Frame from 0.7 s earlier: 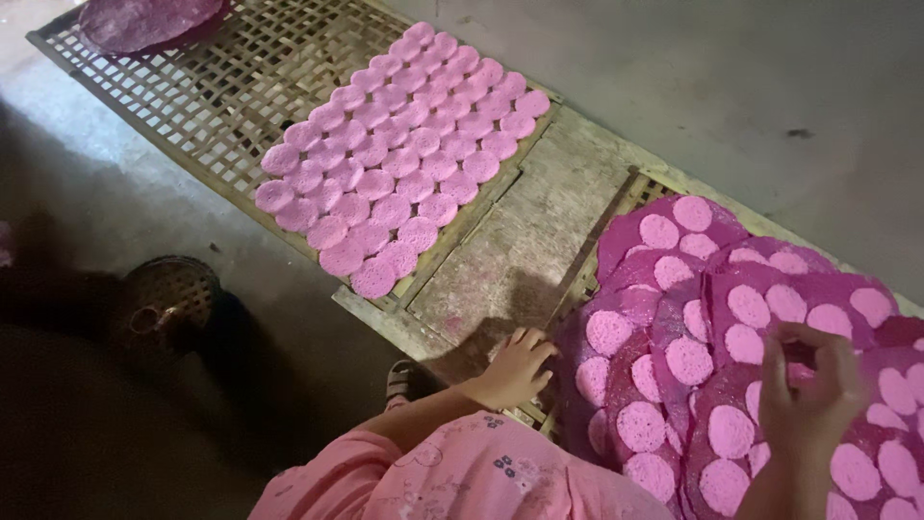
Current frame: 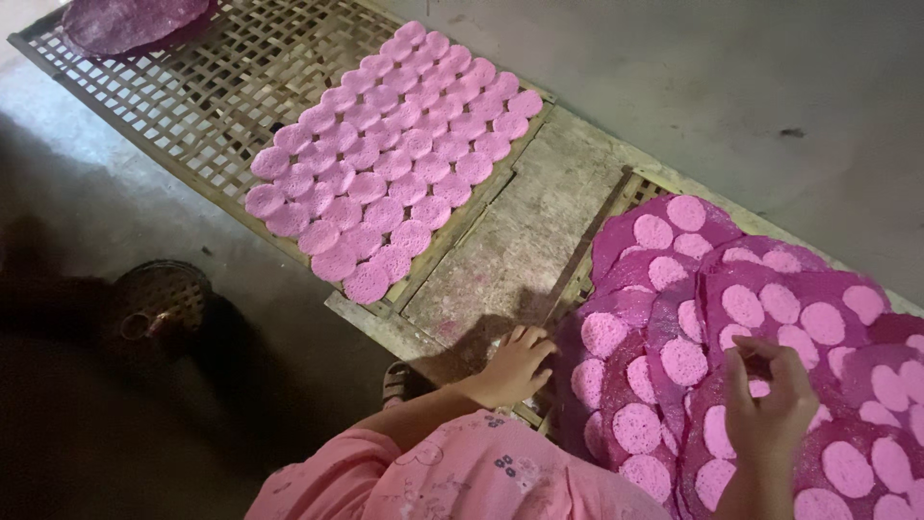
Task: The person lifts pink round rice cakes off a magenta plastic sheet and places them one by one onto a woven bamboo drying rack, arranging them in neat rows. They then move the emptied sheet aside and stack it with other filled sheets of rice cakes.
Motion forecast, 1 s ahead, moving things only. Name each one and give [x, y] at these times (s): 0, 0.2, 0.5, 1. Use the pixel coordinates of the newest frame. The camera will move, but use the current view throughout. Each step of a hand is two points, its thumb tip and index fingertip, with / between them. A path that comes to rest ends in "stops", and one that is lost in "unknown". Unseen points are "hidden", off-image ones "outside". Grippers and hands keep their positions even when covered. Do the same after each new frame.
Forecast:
right hand: [732, 351]/[738, 350] [715, 353]/[725, 345] [704, 350]/[712, 342] [738, 361]/[755, 355]

